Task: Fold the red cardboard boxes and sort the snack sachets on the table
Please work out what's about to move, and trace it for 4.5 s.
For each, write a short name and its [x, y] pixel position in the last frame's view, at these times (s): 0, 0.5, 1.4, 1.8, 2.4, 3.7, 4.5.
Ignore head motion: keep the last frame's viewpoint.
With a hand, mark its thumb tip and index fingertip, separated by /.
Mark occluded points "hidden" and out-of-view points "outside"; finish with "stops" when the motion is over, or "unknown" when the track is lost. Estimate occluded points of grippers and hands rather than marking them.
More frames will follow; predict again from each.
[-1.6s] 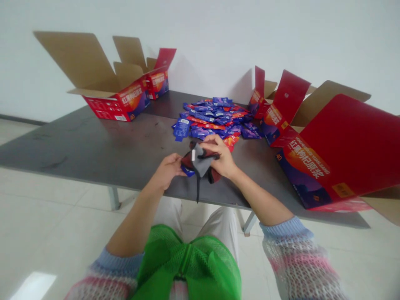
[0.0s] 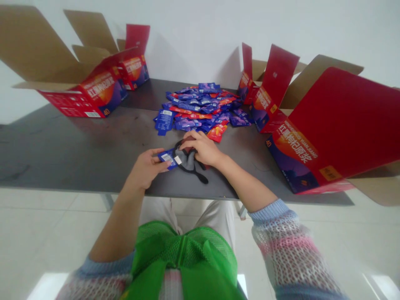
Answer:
grey and maroon cloth: [188, 158] [202, 136] [178, 164] [198, 145] [183, 161] [199, 146] [186, 158]
blue snack sachet: [168, 159] [154, 145] [185, 173] [182, 162] hidden [184, 160] hidden
left hand: [173, 163]/[166, 151] [154, 155]/[146, 146] [191, 187]/[180, 175] [198, 189]/[176, 171] [183, 179]/[181, 167] [180, 176]/[183, 168] [179, 175]/[182, 172]
right hand: [195, 151]/[180, 150] [204, 134]/[201, 126] [182, 162]/[173, 151] [205, 141]/[200, 134] [186, 160]/[179, 150] [205, 141]/[199, 134] [191, 155]/[181, 147]

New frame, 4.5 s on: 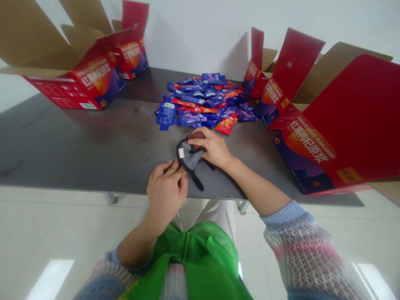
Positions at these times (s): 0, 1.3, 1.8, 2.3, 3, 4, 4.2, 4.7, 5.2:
grey and maroon cloth: [191, 155] [208, 142] [204, 143] [205, 139] [200, 142] [200, 145] [201, 144] [216, 130] [207, 142]
blue snack sachet: hidden [191, 152] [195, 157] [200, 149] hidden hidden hidden [199, 143] [190, 142]
left hand: [183, 174]/[186, 170] [187, 170]/[186, 160] [194, 163]/[191, 155] [194, 155]/[194, 151] [190, 155]/[190, 156] [190, 157]/[191, 160] [189, 156]/[189, 156] [196, 155]/[192, 152] [193, 155]/[192, 152]
right hand: [195, 152]/[185, 144] [209, 139]/[203, 131] [199, 143]/[198, 132] [209, 137]/[205, 128] [205, 142]/[201, 132] [205, 145]/[194, 136] [208, 142]/[199, 132] [214, 133]/[213, 124] [211, 142]/[206, 134]

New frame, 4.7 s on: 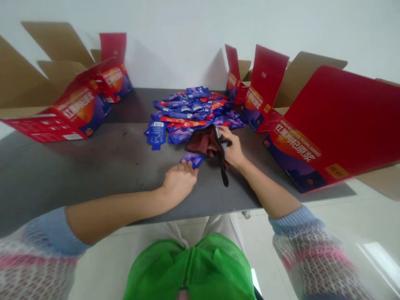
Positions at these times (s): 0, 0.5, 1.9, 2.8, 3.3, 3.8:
grey and maroon cloth: [209, 143] [202, 155] [213, 148] stops
blue snack sachet: [194, 159] [185, 160] [191, 160] [66, 157] [65, 161] [65, 161]
left hand: [193, 170]/[188, 167] [189, 170]/[188, 167] [174, 177]/[177, 177] [68, 170]/[68, 178] [128, 145]/[112, 148] unknown
right hand: [207, 146]/[205, 138] [206, 154]/[199, 148] [218, 149]/[216, 143] stops

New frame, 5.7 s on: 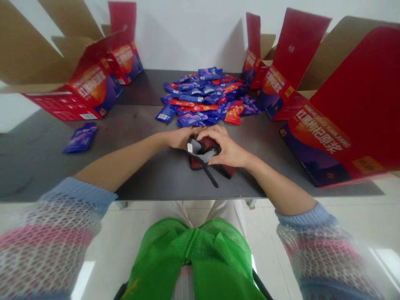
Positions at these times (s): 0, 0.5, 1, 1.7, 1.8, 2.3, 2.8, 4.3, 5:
grey and maroon cloth: [205, 154] [213, 142] [209, 153] [208, 144] [205, 158] [219, 134] [217, 155] [220, 146] [227, 132]
blue snack sachet: [196, 152] [197, 148] [201, 153] [206, 159] [206, 157] [207, 147] [204, 144] hidden [210, 151]
left hand: [197, 155]/[210, 141] [191, 161]/[209, 137] unknown
right hand: [203, 163]/[196, 140] [220, 138]/[218, 132] [211, 151]/[206, 140] [206, 143]/[202, 137] [202, 156]/[197, 150] [225, 129]/[221, 125] [217, 152]/[208, 147] [218, 146]/[216, 141] [227, 129]/[222, 122]

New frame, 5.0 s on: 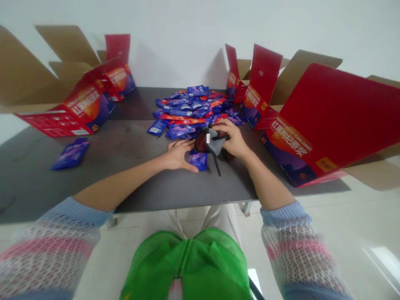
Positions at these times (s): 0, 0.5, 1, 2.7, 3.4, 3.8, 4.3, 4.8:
grey and maroon cloth: [213, 142] [205, 152] hidden [206, 158] [219, 132] [194, 153] [221, 143] [195, 159]
blue snack sachet: [199, 159] [198, 163] [203, 166] hidden [201, 145] [200, 147] [198, 149] [198, 150]
left hand: [199, 172]/[200, 145] [199, 173]/[201, 144] [197, 173]/[199, 143] [199, 171]/[200, 139] [202, 158]/[199, 146] [192, 142]/[193, 144] [188, 145]/[196, 144] [190, 148]/[194, 147]
right hand: [213, 139]/[208, 132] [210, 150]/[203, 141] unknown

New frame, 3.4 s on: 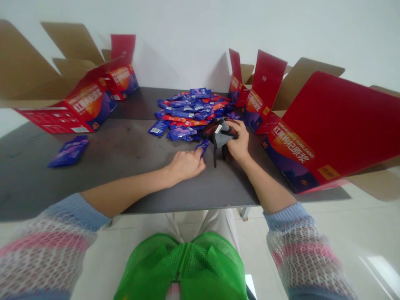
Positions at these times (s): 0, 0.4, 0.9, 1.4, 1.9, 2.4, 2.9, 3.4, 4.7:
grey and maroon cloth: [221, 136] [194, 155] [221, 147] [195, 161] [220, 145] [199, 161] [225, 149] [201, 158] [219, 144]
blue snack sachet: [202, 148] [200, 149] [198, 151] [198, 153] [199, 155] [199, 154] [199, 154] [188, 156] [198, 156]
left hand: [202, 161]/[200, 148] [192, 144]/[193, 146] [188, 147]/[196, 146] [190, 150]/[194, 149] stops
right hand: [224, 133]/[222, 124] [200, 153]/[192, 142] [227, 144]/[218, 134] [198, 162]/[189, 152] [223, 143]/[215, 136] [204, 161]/[192, 154] [229, 144]/[219, 138] [209, 155]/[195, 154] [223, 142]/[213, 137]

